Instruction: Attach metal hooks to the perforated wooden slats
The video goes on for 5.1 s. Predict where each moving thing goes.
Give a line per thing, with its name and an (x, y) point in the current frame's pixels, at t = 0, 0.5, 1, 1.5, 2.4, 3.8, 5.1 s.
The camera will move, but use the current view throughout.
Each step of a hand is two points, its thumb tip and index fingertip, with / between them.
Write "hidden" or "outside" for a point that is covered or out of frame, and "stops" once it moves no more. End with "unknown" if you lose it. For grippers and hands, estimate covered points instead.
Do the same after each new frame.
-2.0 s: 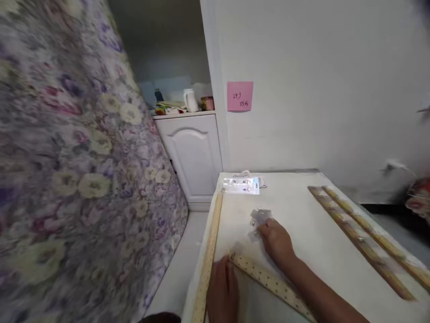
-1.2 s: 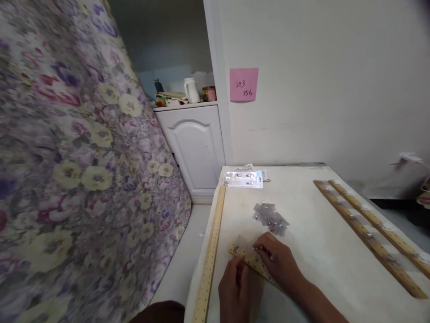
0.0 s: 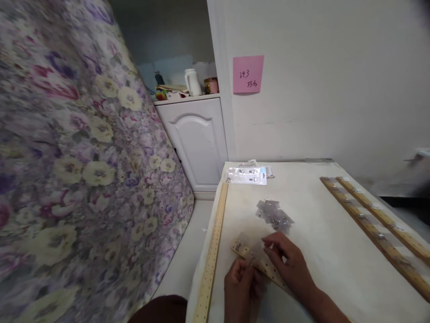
left hand: (254, 262)/(250, 274) (258, 274)/(256, 278) (253, 273)/(256, 275) (254, 274)/(257, 273) (253, 272)/(257, 272) (250, 269)/(251, 265) (255, 266)/(257, 259)
right hand: (267, 249)/(262, 245) (262, 250)/(256, 250) (259, 250)/(254, 248) (260, 250)/(254, 247) (261, 249)/(254, 245) (260, 255)/(254, 245) (259, 256)/(254, 243)

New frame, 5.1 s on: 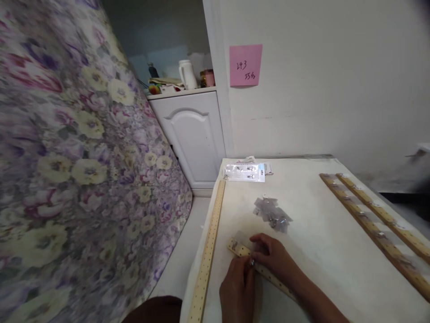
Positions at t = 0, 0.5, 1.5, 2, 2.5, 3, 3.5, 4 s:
perforated light wooden slat: (267, 275) (267, 275) (282, 289) (264, 255) (258, 259) (281, 266) stops
metal hook with clear square pad: (251, 258) (248, 257) (251, 252) (245, 223) stops
left hand: (251, 267)/(253, 259) (248, 269)/(252, 262) (239, 268)/(241, 264) (239, 267)/(241, 263) (240, 267)/(243, 262) (243, 263)/(242, 258) (246, 260)/(243, 257) (250, 260)/(245, 257)

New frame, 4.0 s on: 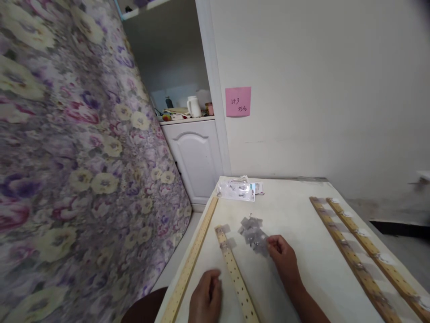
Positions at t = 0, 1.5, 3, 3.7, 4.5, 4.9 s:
metal hook with clear square pad: (263, 243) (250, 263) (244, 274) (245, 278) (232, 265) (232, 265)
left hand: (221, 278)/(221, 276) (245, 273)/(244, 272) (238, 278)/(243, 278) (242, 273)/(241, 287) (227, 268)/(228, 268) (230, 272)/(229, 262)
right hand: (269, 244)/(268, 243) (257, 259)/(257, 256) (251, 272)/(251, 272) (248, 264)/(248, 262) (241, 258)/(246, 261) (241, 258)/(244, 261)

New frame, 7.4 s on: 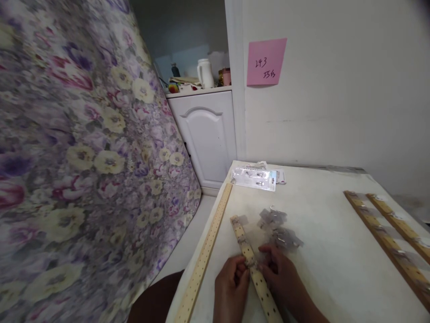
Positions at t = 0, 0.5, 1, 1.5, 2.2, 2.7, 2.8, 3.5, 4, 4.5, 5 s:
metal hook with clear square pad: hidden hidden hidden hidden hidden hidden hidden (298, 232) (319, 240) (323, 239) (277, 277)
metal hook with clear square pad: hidden hidden hidden hidden hidden hidden hidden hidden (297, 238) (315, 251) (317, 255)
left hand: (249, 270)/(249, 262) (248, 268)/(253, 264) (249, 268)/(253, 263) (250, 267)/(253, 264) (250, 267)/(253, 268) (249, 271)/(252, 271) (249, 272)/(251, 270) (250, 267)/(246, 259) (248, 268)/(247, 262) (248, 268)/(245, 261) (262, 302)/(258, 290)
right hand: (263, 266)/(259, 252) (264, 267)/(255, 256) (263, 268)/(256, 261) (262, 266)/(255, 262) (258, 264)/(253, 263) (274, 263)/(266, 255) (288, 254)/(283, 250) (308, 234)/(305, 236) (328, 242)/(323, 243) (337, 241)/(333, 243) (288, 275)/(282, 264)

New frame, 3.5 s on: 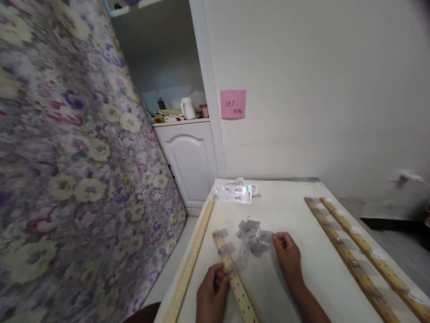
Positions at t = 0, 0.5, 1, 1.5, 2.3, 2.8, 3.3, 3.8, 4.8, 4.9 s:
metal hook with clear square pad: (268, 237) (282, 240) (283, 238) (250, 277) (241, 293) (242, 295) stops
metal hook with clear square pad: hidden (269, 244) (282, 252) (284, 255) stops
left hand: (229, 274)/(226, 269) (227, 274)/(227, 271) (226, 274)/(225, 270) (238, 301)/(236, 294) (239, 313)/(238, 295) (241, 314)/(239, 296) (241, 316)/(240, 297) stops
right hand: (274, 236)/(274, 240) (286, 240)/(285, 242) (291, 237)/(290, 241) (257, 273)/(255, 266) (252, 289)/(250, 284) (253, 293)/(251, 286) stops

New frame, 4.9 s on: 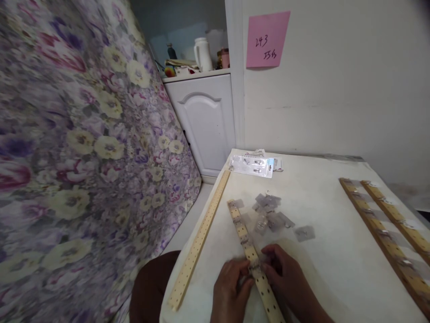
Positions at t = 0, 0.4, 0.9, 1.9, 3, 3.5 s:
left hand: (251, 279)/(253, 267) (251, 278)/(253, 267) (252, 279)/(254, 269) (252, 278)/(254, 271) (245, 297)/(253, 282) (246, 299)/(259, 275)
right hand: (266, 265)/(263, 256) (266, 266)/(262, 256) (267, 267)/(261, 258) (266, 271)/(259, 264) (266, 272)/(259, 263) (265, 271)/(257, 269)

